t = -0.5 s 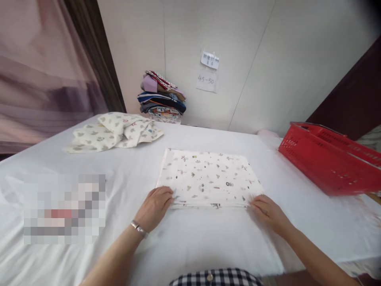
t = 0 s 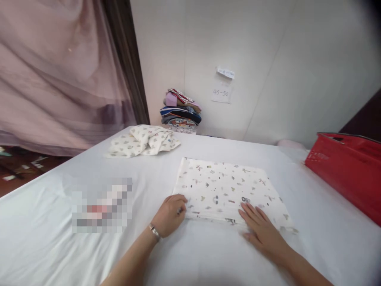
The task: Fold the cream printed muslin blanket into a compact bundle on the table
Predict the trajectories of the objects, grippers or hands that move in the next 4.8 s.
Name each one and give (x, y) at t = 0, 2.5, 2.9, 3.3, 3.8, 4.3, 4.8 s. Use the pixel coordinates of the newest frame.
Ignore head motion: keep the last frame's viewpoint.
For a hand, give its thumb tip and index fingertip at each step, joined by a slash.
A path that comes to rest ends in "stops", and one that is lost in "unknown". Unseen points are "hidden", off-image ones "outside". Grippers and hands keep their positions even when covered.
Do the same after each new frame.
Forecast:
folded cream printed muslin blanket: (229, 191) (225, 178) (229, 177) (232, 178) (228, 176) (227, 178) (225, 179)
left hand: (181, 211)/(184, 214) (195, 150)/(188, 150) (186, 173)/(179, 169) (186, 190)/(182, 183) (184, 198)/(178, 184) (185, 197)/(181, 191) (181, 200)/(180, 189)
right hand: (245, 232)/(238, 211) (256, 164)/(263, 162) (270, 185)/(273, 183) (278, 197)/(282, 191) (248, 193)/(245, 186) (185, 195)/(181, 190) (187, 194)/(181, 195)

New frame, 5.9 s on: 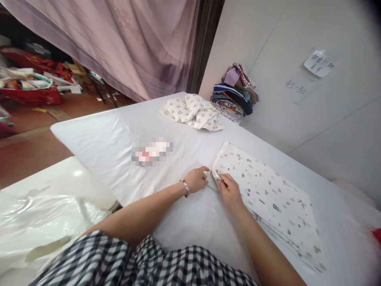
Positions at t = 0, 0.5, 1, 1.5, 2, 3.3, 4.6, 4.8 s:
folded cream printed muslin blanket: (265, 193) (265, 193) (265, 192) (267, 191) (251, 185) (242, 180) (259, 181) (260, 182)
left hand: (205, 182)/(210, 172) (216, 177)/(213, 186) (209, 180)/(208, 185) (210, 181)/(206, 186) stops
right hand: (219, 181)/(214, 179) (218, 182)/(212, 179) (218, 182)/(212, 180) (224, 172)/(219, 170) (227, 143)/(227, 147) (225, 143)/(224, 144) (216, 155)/(219, 149) (218, 157)/(220, 149)

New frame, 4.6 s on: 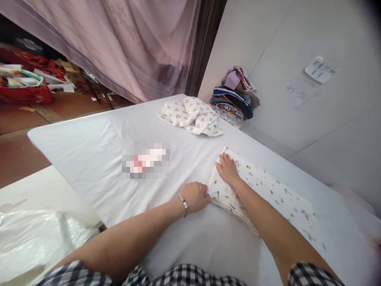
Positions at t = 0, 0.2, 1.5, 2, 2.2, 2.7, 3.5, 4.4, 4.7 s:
folded cream printed muslin blanket: (265, 195) (266, 196) (272, 205) (266, 203) (268, 203) (267, 202) (269, 204) stops
left hand: (207, 195)/(203, 198) (207, 195)/(203, 199) (213, 195)/(223, 190) (218, 207)/(225, 195) (216, 201)/(224, 196) (218, 198)/(223, 194) (220, 196)/(222, 192) (220, 196)/(222, 191) (221, 202)/(227, 193)
right hand: (217, 164)/(219, 156) (220, 166)/(222, 157) (212, 222)/(216, 195) (273, 255)/(273, 234) (289, 265)/(288, 244) (294, 256)/(284, 244) (299, 261)/(284, 247) (287, 255)/(279, 245) (284, 252)/(276, 242)

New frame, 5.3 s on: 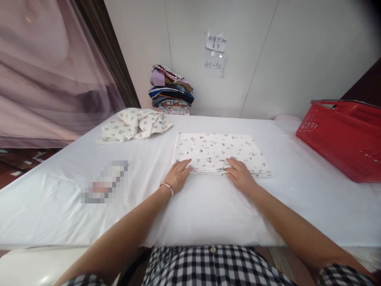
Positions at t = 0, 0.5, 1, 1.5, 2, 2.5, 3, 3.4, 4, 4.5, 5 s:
folded cream printed muslin blanket: (218, 153) (219, 153) (219, 153) (218, 153) (219, 154) (214, 152) (211, 152) stops
left hand: (186, 173)/(192, 169) (200, 173)/(203, 169) (198, 171)/(199, 172) (198, 172)/(199, 173) (198, 174)/(200, 174) (198, 172)/(201, 171) stops
right hand: (229, 172)/(225, 172) (221, 173)/(217, 172) (221, 174)/(216, 173) (222, 175)/(216, 171) (222, 173)/(217, 172) (229, 173)/(223, 171) (274, 172)/(269, 168) (274, 172)/(269, 168) (269, 167)/(268, 164) (268, 169)/(268, 166) (262, 168)/(268, 170)

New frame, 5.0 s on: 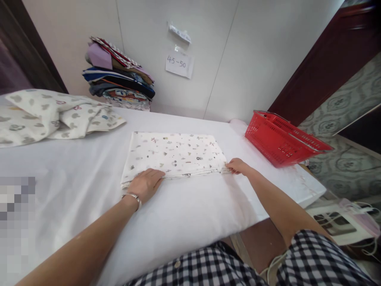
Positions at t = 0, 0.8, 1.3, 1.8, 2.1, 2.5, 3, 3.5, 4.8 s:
right hand: (223, 167)/(228, 167) (225, 168)/(229, 168) (224, 169)/(228, 168) (224, 167)/(228, 167) (229, 167)/(230, 165) (229, 168)/(230, 165) (222, 172)/(217, 171) (218, 171)/(215, 173) (217, 174)/(210, 172)

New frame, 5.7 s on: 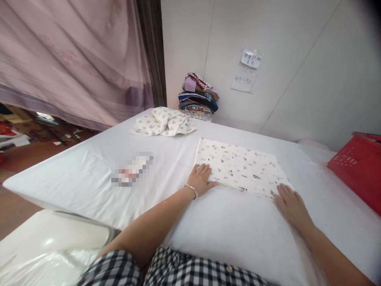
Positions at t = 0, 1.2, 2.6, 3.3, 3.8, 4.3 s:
left hand: (217, 184)/(213, 171) (192, 176)/(199, 166) (214, 172)/(209, 160) (208, 174)/(203, 162) (210, 171)/(204, 162) (215, 146)/(206, 140)
right hand: (276, 197)/(276, 188) (276, 199)/(276, 189) (272, 196)/(271, 186) (252, 158)/(255, 152) (258, 159)/(261, 155) (258, 160)/(260, 156)

